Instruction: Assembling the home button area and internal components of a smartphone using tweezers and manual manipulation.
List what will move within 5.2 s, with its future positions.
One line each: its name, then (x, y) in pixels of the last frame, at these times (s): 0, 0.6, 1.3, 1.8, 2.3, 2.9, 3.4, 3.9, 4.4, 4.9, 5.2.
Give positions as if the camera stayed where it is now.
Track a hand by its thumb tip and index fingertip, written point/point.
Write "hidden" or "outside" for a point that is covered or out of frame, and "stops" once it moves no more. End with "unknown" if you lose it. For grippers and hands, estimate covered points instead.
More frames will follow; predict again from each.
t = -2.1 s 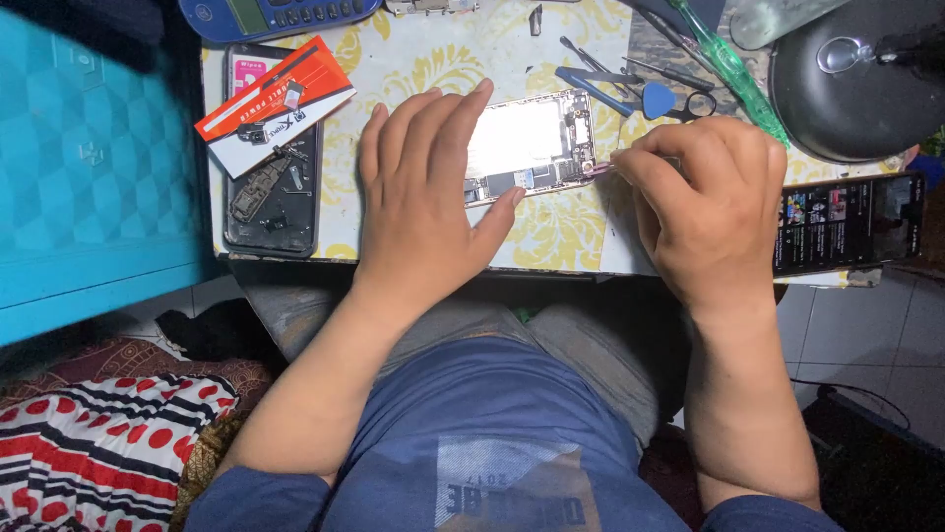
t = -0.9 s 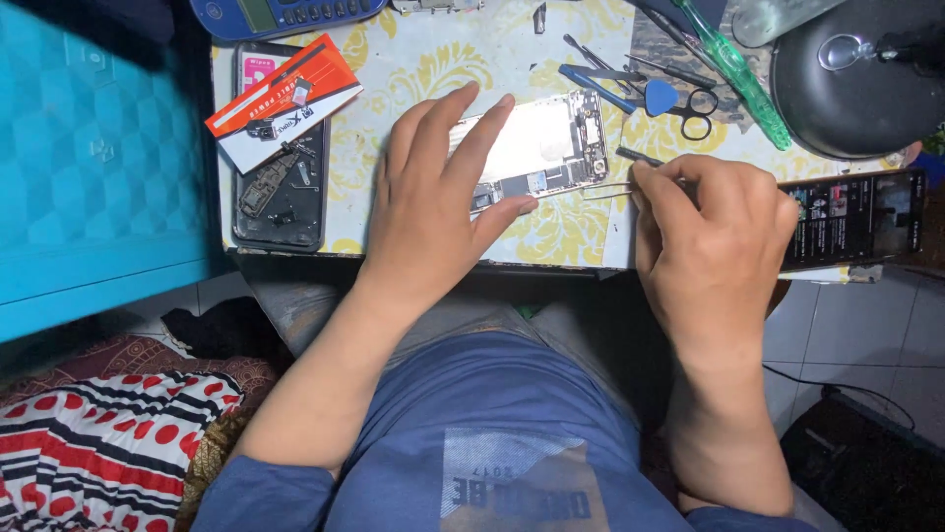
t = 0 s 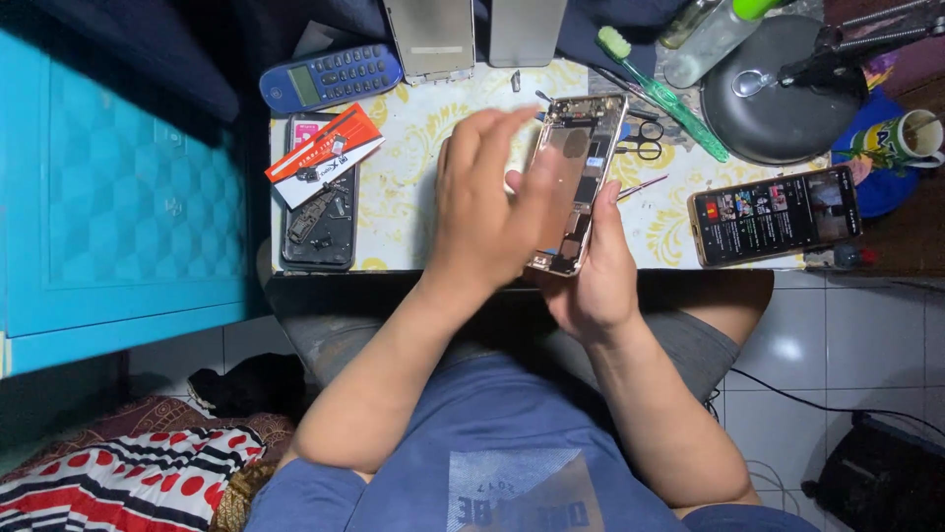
opened gold iPhone chassis: (573, 185) (531, 183) (537, 168) (514, 178) (544, 194) (546, 190) (553, 189) (558, 185) (559, 186) (508, 198) (538, 176)
left hand: (535, 156)/(531, 118) (474, 125)/(525, 85) (467, 126)/(513, 83) (451, 110)/(500, 69) (405, 250)/(375, 225) (405, 252)/(354, 214) (372, 216)/(369, 211) (309, 235)/(314, 227) (312, 238)/(325, 224) (516, 278)/(445, 193) (536, 246)/(509, 180)
right hand: (608, 186)/(533, 165) (522, 237)/(541, 169) (530, 221)/(554, 159) (517, 226)/(522, 169) (584, 194)/(542, 182) (589, 190)/(552, 172) (596, 194)/(559, 172) (595, 191)/(554, 169) (595, 194)/(560, 166) (548, 215)/(522, 199) (552, 224)/(548, 237)

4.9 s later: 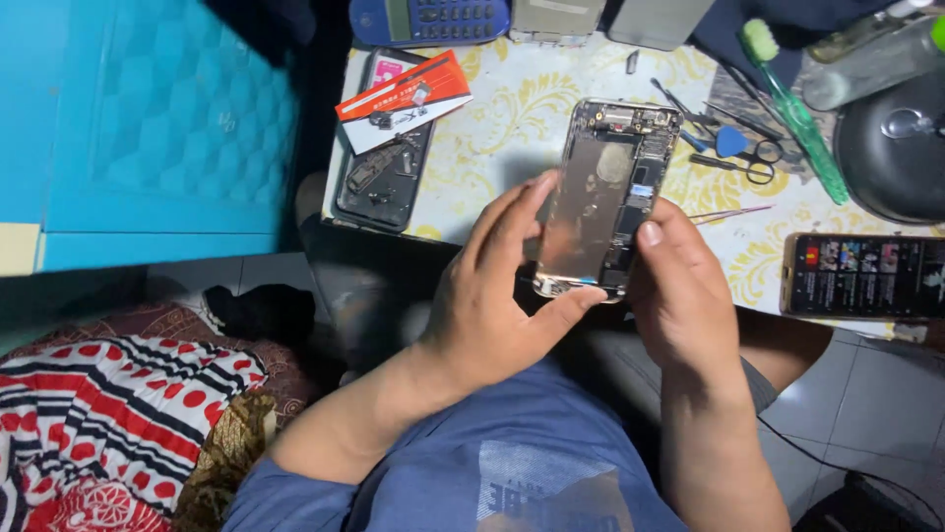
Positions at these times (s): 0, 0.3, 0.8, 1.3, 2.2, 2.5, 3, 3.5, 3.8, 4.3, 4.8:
opened gold iPhone chassis: (607, 199) (644, 180) (601, 158) (588, 160) (597, 154) (588, 153) (596, 156) (598, 158) (599, 159) (600, 170) (601, 171)
pink metal tweezers: (723, 214) (723, 214) hidden hidden (691, 213) (696, 193) (683, 188) (680, 190) (678, 194) (688, 197) (676, 197)
left hand: (599, 292)/(546, 182) (618, 256)/(618, 181) (547, 200)/(593, 118) (539, 194)/(598, 125) (538, 197)/(601, 135) (536, 201)/(593, 140) (537, 198)/(599, 140) (538, 197)/(601, 141) (531, 194)/(599, 143) (538, 198)/(594, 153) (540, 192)/(588, 172)
right hand: (644, 227)/(614, 201) (642, 237)/(631, 249) (655, 209)/(688, 167) (643, 207)/(675, 190) (698, 220)/(705, 208) (717, 195)/(708, 192) (705, 192)/(691, 185) (705, 194)/(690, 188) (699, 197)/(685, 189) (703, 193)/(691, 184) (696, 193)/(684, 184)

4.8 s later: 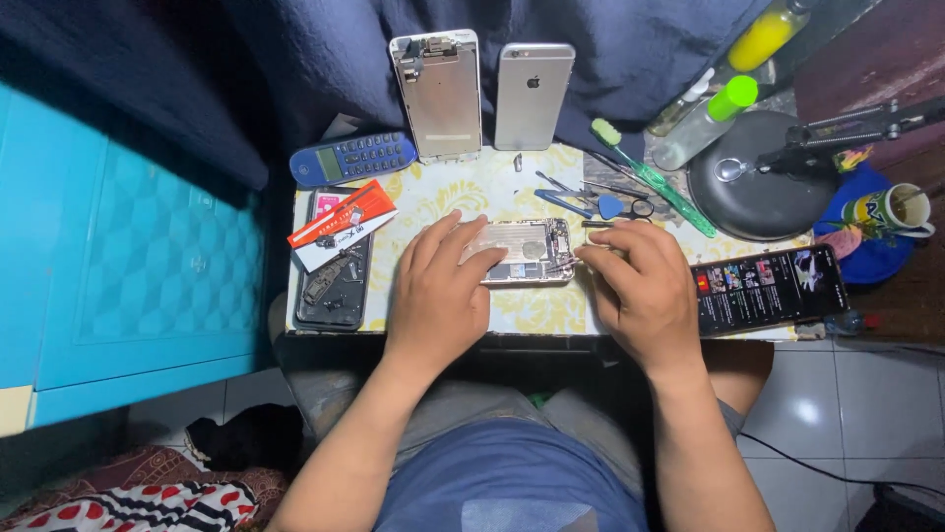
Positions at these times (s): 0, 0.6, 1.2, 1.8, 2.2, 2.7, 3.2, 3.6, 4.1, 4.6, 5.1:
opened gold iPhone chassis: (509, 253) (509, 258) (509, 258) (504, 261) (492, 254) (489, 250) stops
pink metal tweezers: (573, 262) (599, 238) (606, 241) (594, 241) stops
small black screwdriver: (598, 223) (598, 223) (598, 223) (595, 223) (643, 209) (581, 232) (561, 238) (553, 239) (623, 222) (628, 256) (561, 229)
left hand: (466, 278)/(501, 254) (486, 285)/(497, 266) (490, 302)/(494, 270) (529, 291)/(520, 277) (520, 283)/(510, 266) (515, 278)/(508, 266) (514, 277)/(513, 267) (515, 278)/(512, 268) (515, 279)/(512, 269) (582, 293)/(578, 284) (531, 285)/(527, 276)
right hand: (589, 256)/(577, 251) (620, 243)/(605, 232) (625, 251)/(617, 242) (610, 226)/(608, 220) (662, 201)/(651, 197) (570, 245)/(600, 217) (552, 246)/(569, 224) (551, 249)/(562, 225) (623, 218)/(650, 199) (638, 248)/(669, 224) (553, 240)/(576, 215)

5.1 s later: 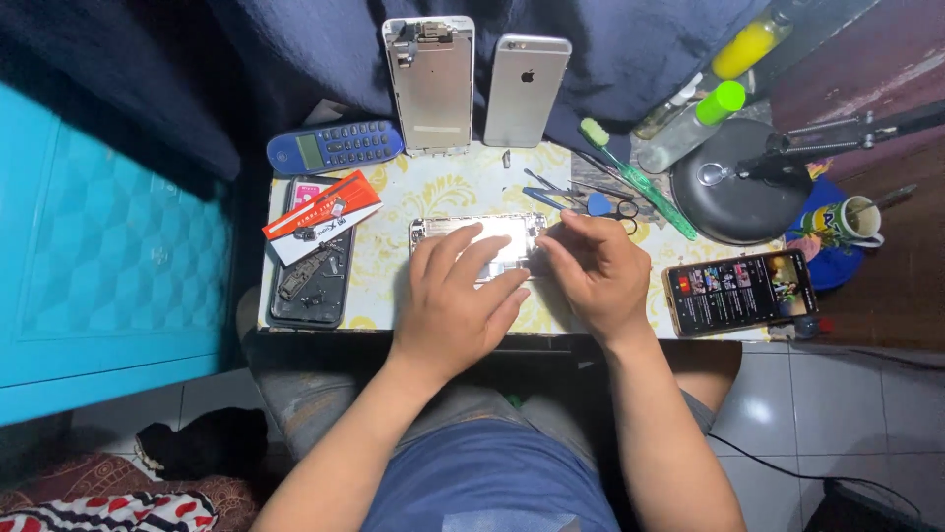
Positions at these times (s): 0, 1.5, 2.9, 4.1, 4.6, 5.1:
small black screwdriver: (552, 231) (545, 243) (539, 238) (539, 241) (545, 254) (518, 269)
right hand: (544, 241)/(568, 216) (547, 247)/(545, 230) (546, 249)/(539, 224) (546, 244)/(543, 223) (552, 244)/(562, 231) (558, 275)/(571, 241)

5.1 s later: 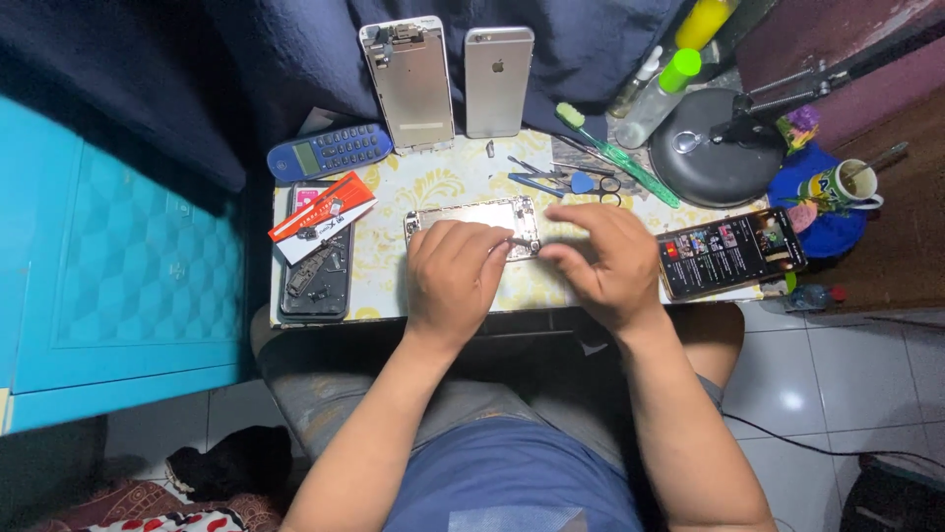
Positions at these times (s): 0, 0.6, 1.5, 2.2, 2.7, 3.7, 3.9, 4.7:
pink metal tweezers: (567, 239) (531, 227) (527, 227) (360, 265) (255, 300) hidden hidden hidden
small black screwdriver: (502, 244) (453, 230) (461, 234) (412, 326) (333, 373) (555, 239) (555, 229) (540, 224)
left hand: (506, 241)/(509, 235) (464, 224)/(463, 223) (470, 225)/(472, 222) (437, 307)/(431, 305) (357, 349)/(348, 356) (534, 249)/(529, 244) (510, 237)/(507, 236) (507, 255)/(491, 234)
right hand: (539, 245)/(548, 212) (557, 236)/(551, 231) (554, 239)/(549, 232) (432, 237)/(425, 238) (358, 266)/(352, 265) (544, 242)/(541, 234) (555, 224)/(547, 219) (543, 233)/(552, 205)

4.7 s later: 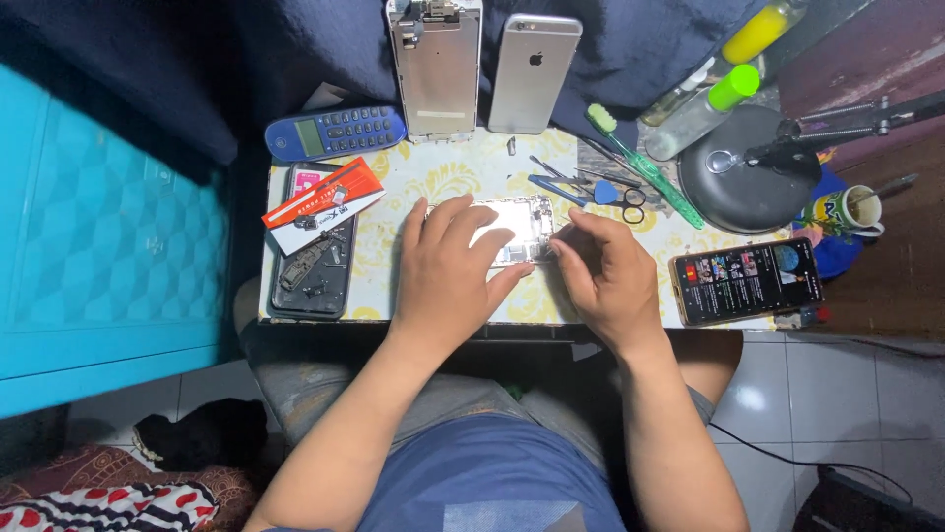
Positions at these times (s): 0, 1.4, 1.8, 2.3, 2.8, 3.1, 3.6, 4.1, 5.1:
left hand: (521, 263)/(506, 239) (519, 260)/(506, 237) (520, 259)/(507, 237) (519, 262)/(506, 243) (518, 260)/(506, 245) (520, 261)/(506, 245) (518, 262)/(505, 246) (521, 263)/(506, 247) (533, 256)/(524, 232)
right hand: (561, 243)/(576, 216) (558, 249)/(556, 236) (558, 248)/(553, 230) (561, 252)/(555, 233) (556, 253)/(552, 240) (560, 251)/(558, 237) (551, 256)/(551, 239) (568, 249)/(558, 233) (569, 252)/(574, 241)

